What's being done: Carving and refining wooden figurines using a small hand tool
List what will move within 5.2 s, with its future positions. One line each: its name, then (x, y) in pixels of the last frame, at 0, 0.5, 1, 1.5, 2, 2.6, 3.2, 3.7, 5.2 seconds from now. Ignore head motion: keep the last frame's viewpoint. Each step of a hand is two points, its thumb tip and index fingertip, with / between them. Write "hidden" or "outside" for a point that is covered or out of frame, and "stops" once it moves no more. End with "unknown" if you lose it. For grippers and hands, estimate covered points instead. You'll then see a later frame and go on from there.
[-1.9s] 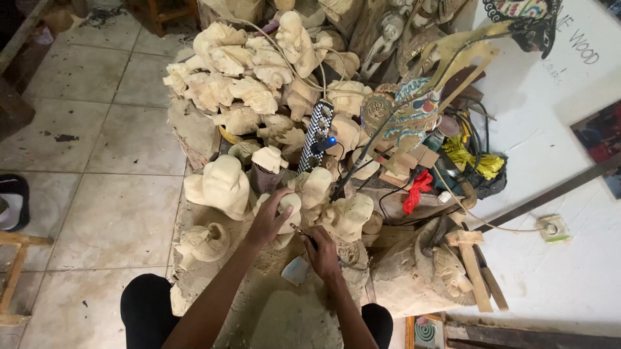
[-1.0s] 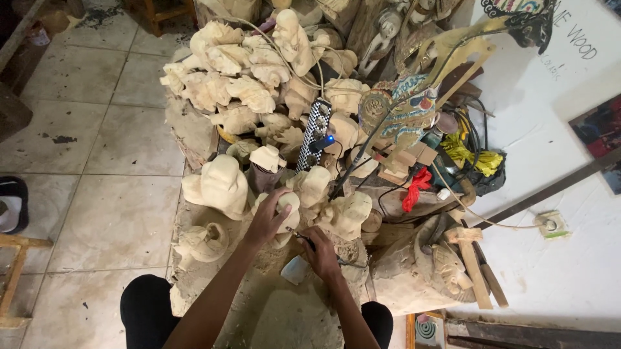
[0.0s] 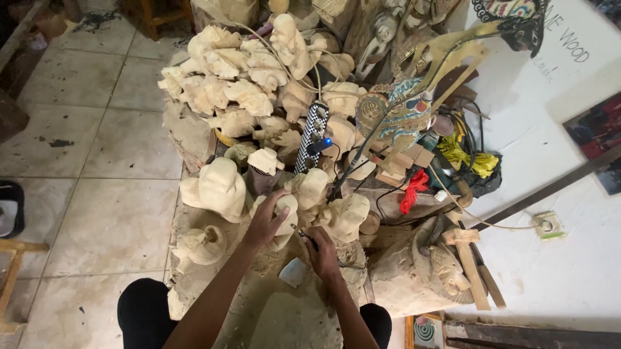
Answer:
right hand: (304, 234)/(303, 233) (306, 232)/(306, 230) (300, 237)/(301, 235) (307, 229)/(308, 230) (297, 242)/(298, 238) stops

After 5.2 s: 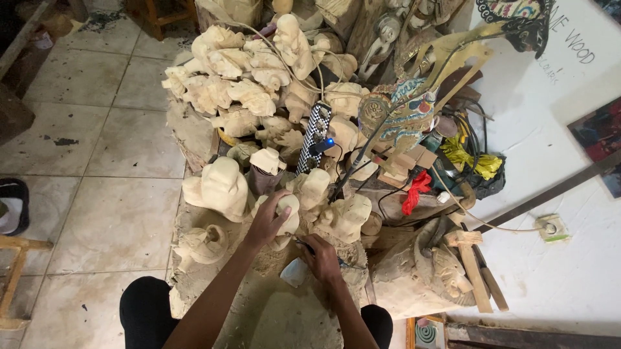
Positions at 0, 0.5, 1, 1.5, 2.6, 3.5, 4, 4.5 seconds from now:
small black corded rotary carving tool: (306, 246) (307, 248) (309, 248) (314, 240) (312, 233) stops
right hand: (299, 244)/(298, 239) (304, 247)/(299, 240) (300, 247)/(298, 241) (308, 239)/(309, 235) (303, 231)/(303, 231) (301, 236)/(301, 235) stops

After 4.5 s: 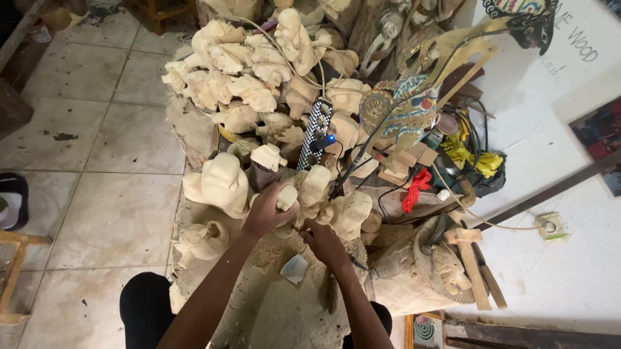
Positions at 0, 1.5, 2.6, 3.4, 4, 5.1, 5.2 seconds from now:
right hand: (299, 234)/(299, 233) (302, 231)/(303, 229) (302, 227)/(301, 227) (307, 229)/(308, 225) (307, 221)/(307, 218) (301, 221)/(302, 223) (299, 223)/(301, 225)

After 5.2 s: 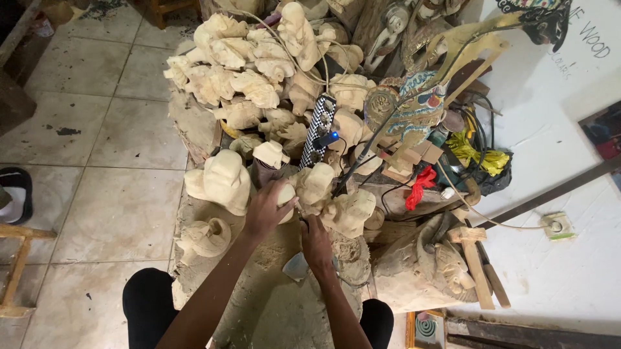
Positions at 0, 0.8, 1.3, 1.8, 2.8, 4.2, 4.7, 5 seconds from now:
right hand: (302, 221)/(303, 223) (303, 222)/(304, 224) (305, 222)/(304, 222) (310, 232)/(310, 219) (302, 223)/(301, 214) stops

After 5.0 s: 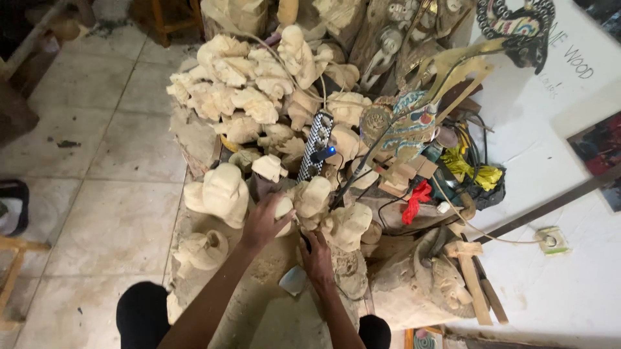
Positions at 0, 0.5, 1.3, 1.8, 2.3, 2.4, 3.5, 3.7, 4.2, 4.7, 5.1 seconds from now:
left hand: (295, 211)/(285, 194) (295, 209)/(286, 193) (295, 210)/(286, 194) (294, 210)/(285, 194) (292, 202)/(283, 186) (291, 200)/(282, 185) (289, 195)/(281, 181) stops

